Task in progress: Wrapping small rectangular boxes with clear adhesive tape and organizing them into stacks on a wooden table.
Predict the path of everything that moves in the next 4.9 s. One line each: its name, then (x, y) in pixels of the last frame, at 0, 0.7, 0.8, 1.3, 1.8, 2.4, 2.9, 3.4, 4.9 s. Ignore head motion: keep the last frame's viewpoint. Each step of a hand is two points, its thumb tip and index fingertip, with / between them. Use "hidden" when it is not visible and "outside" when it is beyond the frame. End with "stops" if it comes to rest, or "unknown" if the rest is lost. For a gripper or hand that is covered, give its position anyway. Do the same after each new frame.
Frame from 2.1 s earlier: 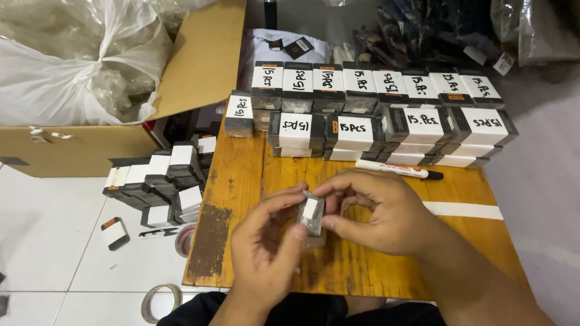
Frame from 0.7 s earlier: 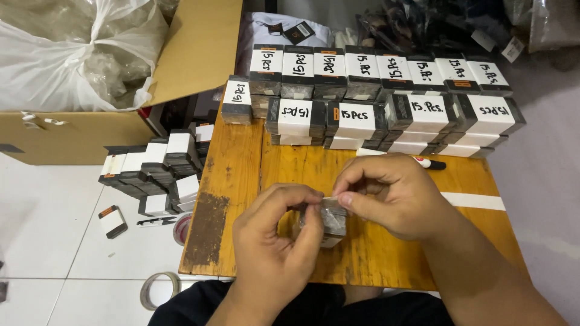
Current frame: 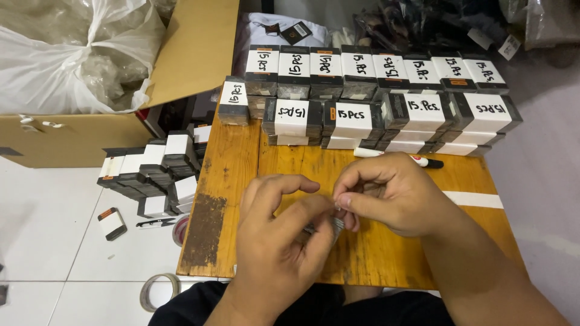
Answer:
small plastic-wrapped black box with white label band: (328, 225) (325, 224) (326, 224) (316, 222) (317, 226) (318, 225) (319, 222) (312, 220) (259, 239)
small piece of white tape: (331, 203) (336, 209) (335, 209) (324, 200) (325, 195) (326, 190) (334, 173) (336, 169) (309, 207)
left hand: (328, 209)/(329, 207) (333, 210)/(331, 212) (330, 211)/(331, 212) (323, 211)/(321, 192) (328, 212)/(329, 207) (327, 213)/(328, 207) (325, 212)/(331, 204) (310, 232)/(306, 199) (238, 226)/(246, 213)
right hand: (337, 199)/(335, 207) (335, 202)/(336, 211) (334, 203)/(335, 212) (339, 195)/(333, 199) (334, 189)/(329, 183) (338, 183)/(331, 181) (349, 164)/(344, 162) (341, 165)/(333, 164) (311, 202)/(310, 199)

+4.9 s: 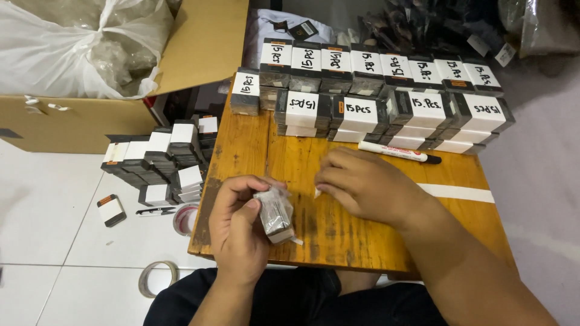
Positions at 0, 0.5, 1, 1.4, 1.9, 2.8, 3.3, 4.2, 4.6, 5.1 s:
small plastic-wrapped black box with white label band: (275, 216) (302, 225) (309, 188) (318, 200) (321, 201) (320, 202) (315, 202) (315, 206) stops
left hand: (256, 203)/(264, 191) (278, 200)/(295, 191) (293, 199)/(280, 165) (303, 210)/(300, 194) (307, 214)/(316, 192) (305, 216)/(319, 183) (307, 214)/(313, 191) (313, 218)/(319, 194) (313, 205)/(317, 192) (313, 203)/(307, 198)
right hand: (320, 187)/(319, 184) (326, 213)/(311, 180) (315, 200)/(318, 156) (339, 190)/(328, 169) (349, 183)/(331, 152) (352, 182)/(353, 170) (337, 216)/(341, 189) (338, 216)/(328, 193) (330, 208)/(327, 189) (330, 203)/(329, 157)

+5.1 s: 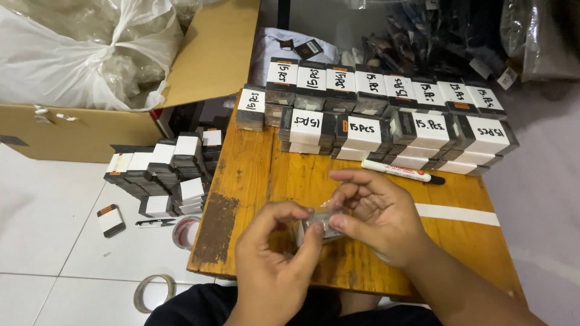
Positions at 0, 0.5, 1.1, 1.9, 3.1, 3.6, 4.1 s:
left hand: (315, 224)/(309, 218) (331, 225)/(319, 211) (321, 222)/(315, 213) (327, 222)/(326, 217) (327, 227)/(321, 220) (321, 228)/(319, 217) (319, 241)/(317, 219)
right hand: (332, 223)/(331, 177) (328, 220)/(327, 207) (325, 231)/(320, 169) (330, 235)/(331, 214) (329, 241)/(327, 231) (322, 232)/(323, 222) (332, 231)/(328, 222)

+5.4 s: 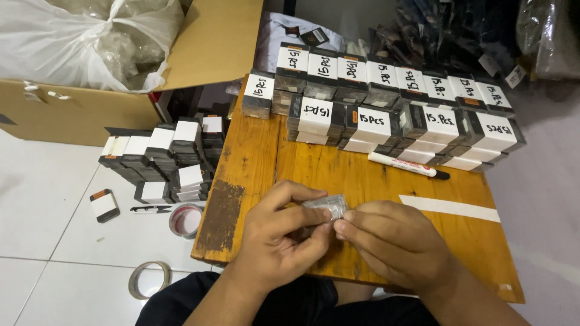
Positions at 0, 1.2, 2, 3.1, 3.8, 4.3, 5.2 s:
small plastic-wrapped black box with white label band: (322, 216) (309, 221) (314, 232) (291, 210) (287, 205) (277, 204) (275, 202)
small piece of white tape: hidden hidden hidden hidden (299, 207) (283, 208) (275, 206)
left hand: (330, 225)/(328, 221) (308, 215)/(311, 203) (294, 231)/(296, 219) (268, 213)/(256, 205) (277, 214)/(278, 202) (277, 213)/(276, 201) (276, 214)/(273, 197)
right hand: (349, 234)/(340, 224) (305, 263)/(316, 209) (304, 253)/(301, 228) (335, 216)/(336, 214) (306, 217)/(305, 201) (286, 210)/(299, 188) (276, 207)/(293, 194)

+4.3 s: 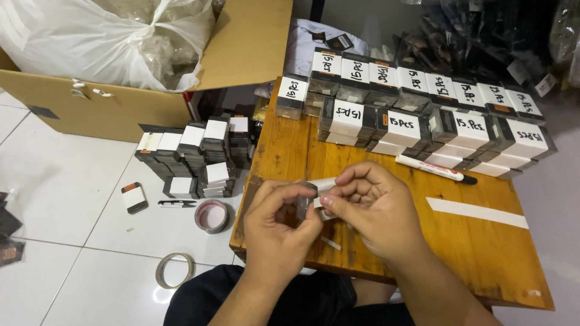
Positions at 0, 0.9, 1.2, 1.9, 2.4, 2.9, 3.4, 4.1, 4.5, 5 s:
small plastic-wrapped black box with white label band: (316, 198) (313, 196) (314, 194) (312, 191) (312, 192) (314, 191) (316, 191) (321, 203) (325, 194) (329, 194)
left hand: (316, 206)/(316, 195) (316, 207)/(314, 191) (317, 208)/(291, 188) (314, 214)/(306, 207) (321, 214)/(317, 213) (323, 214)/(320, 213) (320, 215)/(311, 228) (318, 215)/(308, 206) (321, 210)/(312, 202) (319, 232)/(336, 184)
right hand: (322, 204)/(335, 184) (313, 202)/(330, 190) (318, 198)/(335, 185) (315, 203)/(330, 187) (311, 209)/(326, 190) (318, 203)/(329, 183) (316, 202)/(328, 190) (323, 206)/(322, 182) (328, 202)/(326, 177) (528, 321)/(505, 304)

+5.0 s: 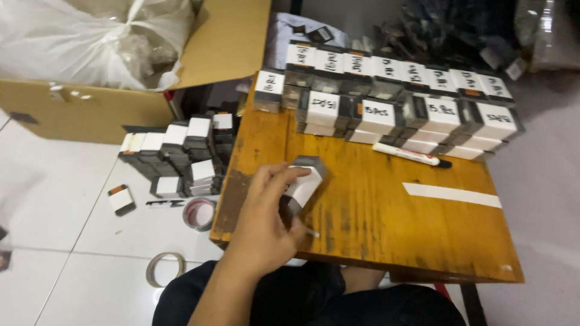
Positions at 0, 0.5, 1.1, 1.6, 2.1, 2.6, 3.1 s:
small plastic-wrapped black box with white label band: (303, 184) (308, 187) (319, 191) (318, 190) (339, 144) (380, 108) (384, 103)
left hand: (295, 221)/(308, 174) (326, 219)/(291, 151) (313, 216)/(290, 151) (311, 213)/(292, 155) (284, 200)/(284, 159) (291, 198)/(292, 173) (296, 197)/(295, 177)
right hand: (505, 301)/(484, 285) outside/(425, 285) (341, 212)/(318, 179) (332, 212)/(321, 188) (336, 169)/(318, 131) (380, 125)/(369, 97) (383, 125)/(383, 90)

